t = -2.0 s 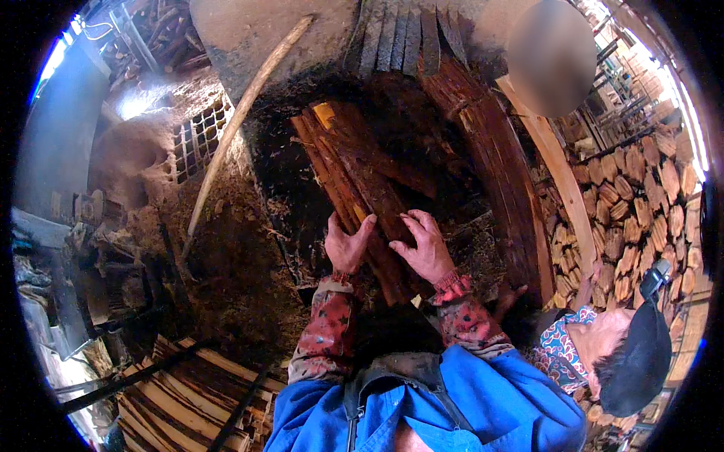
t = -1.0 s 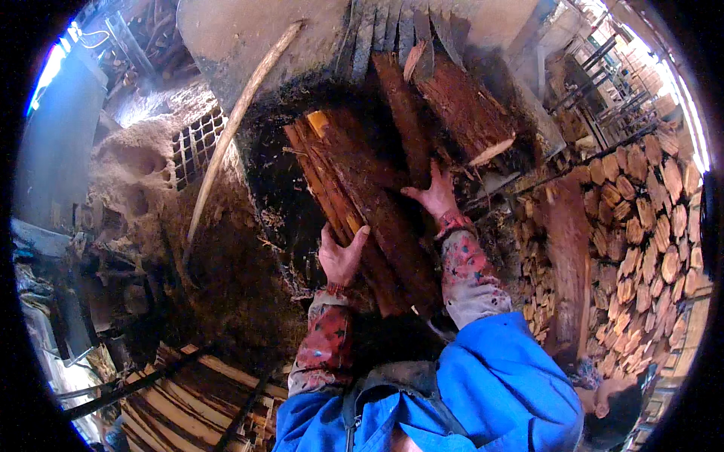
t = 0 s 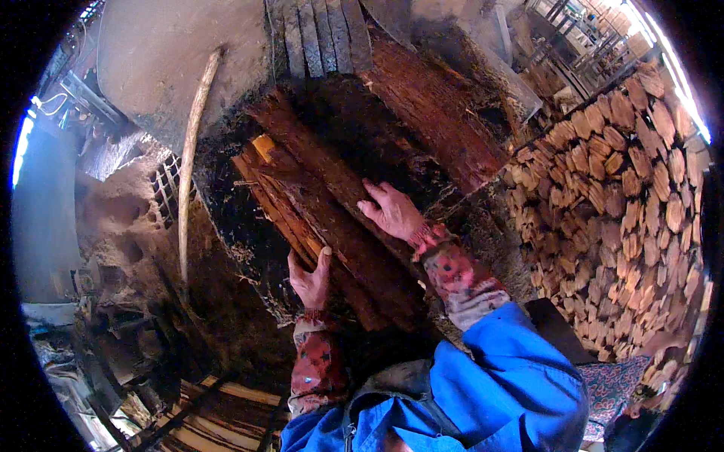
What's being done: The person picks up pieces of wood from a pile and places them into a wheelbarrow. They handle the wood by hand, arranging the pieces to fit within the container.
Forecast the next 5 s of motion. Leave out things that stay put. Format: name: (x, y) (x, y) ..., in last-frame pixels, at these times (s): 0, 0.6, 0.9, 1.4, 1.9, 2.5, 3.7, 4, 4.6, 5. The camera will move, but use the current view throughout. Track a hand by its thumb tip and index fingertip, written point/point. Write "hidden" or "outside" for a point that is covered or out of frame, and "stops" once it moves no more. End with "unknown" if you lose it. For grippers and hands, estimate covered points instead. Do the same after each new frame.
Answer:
narrow dark bark slab: (330, 172) (351, 202) (351, 202) hidden hidden hidden hidden hidden hidden hidden
wide dark bark slab: hidden (463, 101) (478, 99) (351, 185) (361, 202) (361, 202) hidden hidden hidden hidden
thick sawn log with pale cut face: (436, 113) (436, 113) (436, 113) (436, 113) (477, 164) (488, 179) (494, 387) (520, 422) outside outside
left hand: (324, 249)/(303, 241) (325, 249)/(304, 240) (324, 250)/(304, 241) (329, 249)/(312, 242) (329, 279)/(309, 268) (349, 364)/(345, 357) (406, 355)/(423, 349) (420, 388)/(430, 381) (516, 436)/(519, 416) (549, 441)/(553, 426)
right hand: (361, 211)/(368, 184) (480, 142)/(497, 120) (495, 126)/(510, 106) (382, 219)/(398, 195) (507, 159)/(517, 159) (509, 213)/(502, 213) (468, 369)/(462, 350) (480, 402)/(476, 374) outside/(538, 433) (566, 451)/(565, 429)

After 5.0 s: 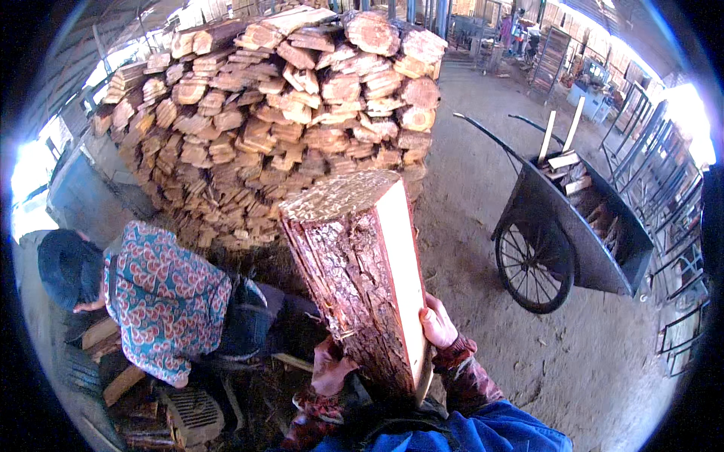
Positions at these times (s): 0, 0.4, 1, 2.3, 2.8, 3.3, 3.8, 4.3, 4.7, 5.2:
thick sawn log with pale cut face: (362, 282) (362, 180) (360, 34) (416, 6) (414, 7) (414, 9) (405, 15) stops
left hand: (354, 360)/(350, 335) (365, 255)/(350, 239) (366, 90)/(333, 74) (421, 4)/outside (421, 4)/outside (421, 5)/outside outside (427, 41)/(401, 24) (416, 192)/(410, 201) (404, 280)/(402, 290)
right hand: (422, 313)/(402, 289) (423, 196)/(401, 193) (423, 13)/(402, 24) (431, 13)/(437, 9) (428, 13)/(436, 9) (430, 16)/(437, 9) (420, 10)/(427, 7) (431, 8)/(433, 4) (431, 11)/(431, 6) (435, 55)/(433, 45)

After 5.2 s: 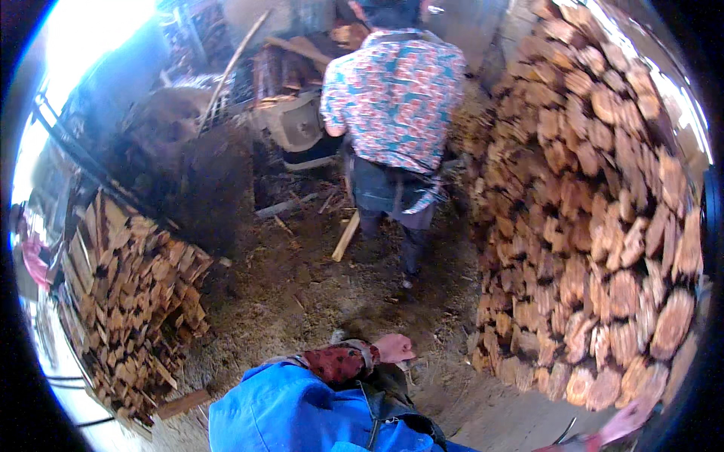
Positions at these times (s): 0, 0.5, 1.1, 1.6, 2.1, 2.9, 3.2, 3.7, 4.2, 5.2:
bundle of bark-covered wood slabs: (277, 70) (277, 70) (277, 70) (277, 70) (277, 70) (274, 75) (260, 85) (256, 94) (252, 88) (208, 119)
left hand: (412, 355)/(403, 352) (360, 304)/(356, 306) (285, 274)/(287, 281) (235, 186)/(240, 190) (252, 107)/(260, 119) (271, 92)/(275, 103) (255, 106)/(261, 113) (239, 108)/(251, 116) (243, 98)/(249, 109) (211, 133)/(220, 140)
right hand: (639, 401)/(649, 397) (445, 347)/(447, 349) (345, 240)/(350, 238) (310, 131)/(311, 130) (322, 51)/(331, 48) (311, 62)/(327, 67) (298, 77)/(311, 78) (305, 92)/(311, 104) (281, 92)/(289, 101) (236, 115)/(244, 120)

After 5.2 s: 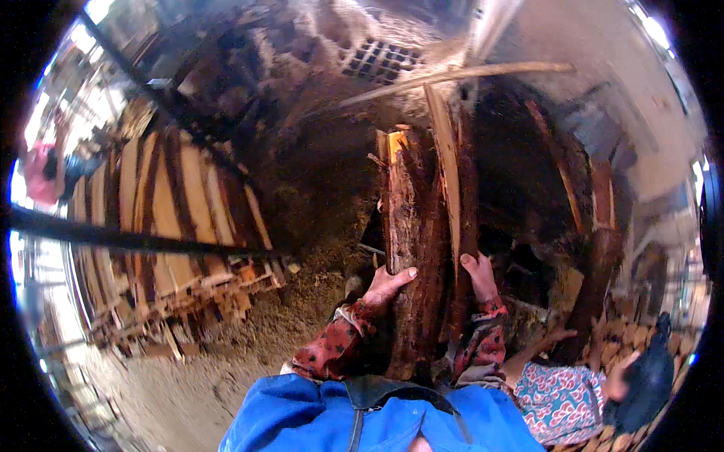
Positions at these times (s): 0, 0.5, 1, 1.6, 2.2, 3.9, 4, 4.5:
bundle of bark-covered wood slabs: (424, 237) (358, 321) (301, 390) (245, 438) outside outside stops
left hand: (416, 271)/(412, 262) (362, 329)/(369, 317) (310, 389)/(326, 377) (257, 438)/(266, 422) outside outside stops
right hand: (461, 255)/(458, 250) (408, 292)/(405, 294) (342, 350)/(350, 350) (237, 415)/(248, 410) outside outside outside outside

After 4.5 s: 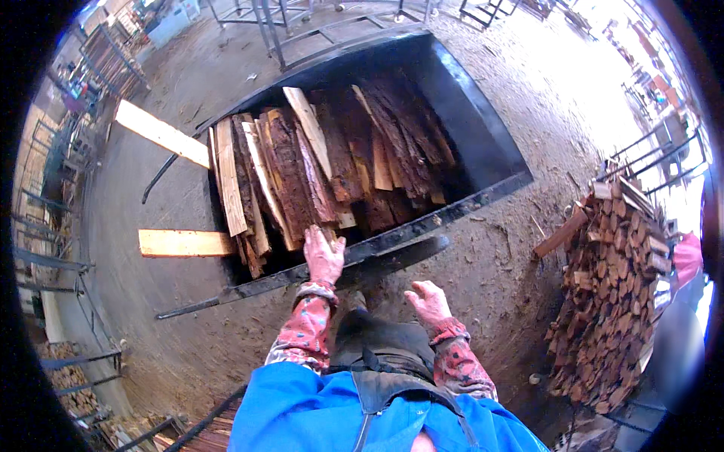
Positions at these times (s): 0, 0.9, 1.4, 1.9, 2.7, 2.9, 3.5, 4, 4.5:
bundle of bark-covered wood slabs: (303, 167) (364, 175) hidden hidden hidden hidden hidden hidden hidden
left hand: (342, 240)/(315, 227) (423, 303)/(411, 301) (507, 302)/(499, 299) (518, 355)/(513, 348) (543, 382)/(542, 379) (550, 409)/(548, 405) (542, 404)/(538, 402) outside/(558, 451) outside
right hand: (407, 295)/(414, 287) (478, 362)/(473, 364) (478, 370)/(472, 372) (486, 414)/(479, 414) (509, 444)/(503, 443) outside/(507, 451) outside outside outside

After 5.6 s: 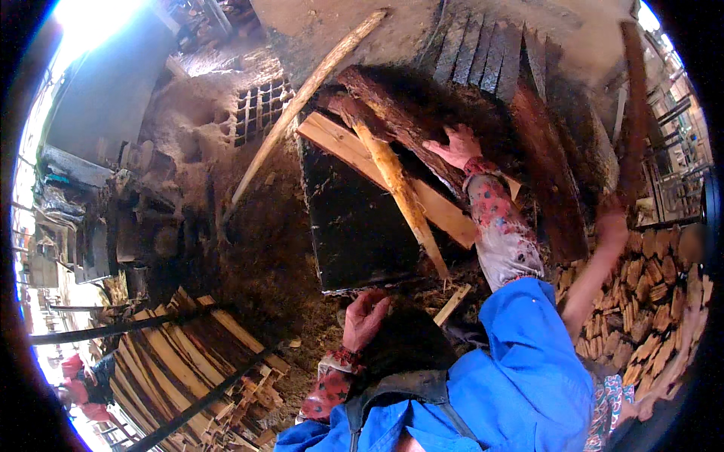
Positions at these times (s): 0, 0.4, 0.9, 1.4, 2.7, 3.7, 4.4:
bundle of pale and bark-covered offcuts: (394, 169) (369, 206) (361, 225) (369, 219) (370, 216) stops
rough reddish bark slab: (409, 124) (379, 173) (381, 202) (379, 208) (377, 208) (377, 208) hidden
thin bark-edged wood strips: hidden hidden hidden (565, 200) (459, 177) (436, 161) (363, 220)
long dark bark strip: (633, 113) (633, 113) (633, 113) (633, 113) (633, 113) hidden (439, 162)
left hand: (385, 301)/(384, 295) (364, 296)/(369, 293) (339, 289)/(352, 282) (364, 239)/(367, 236) (362, 233)/(352, 221) (365, 234)/(351, 221) (370, 233)/(350, 222)
right hand: (427, 145)/(448, 124) (400, 216)/(427, 189) (398, 259)/(416, 232) (421, 250)/(434, 232) (440, 188)/(453, 184) (442, 183)/(456, 164) (440, 219)/(459, 195)

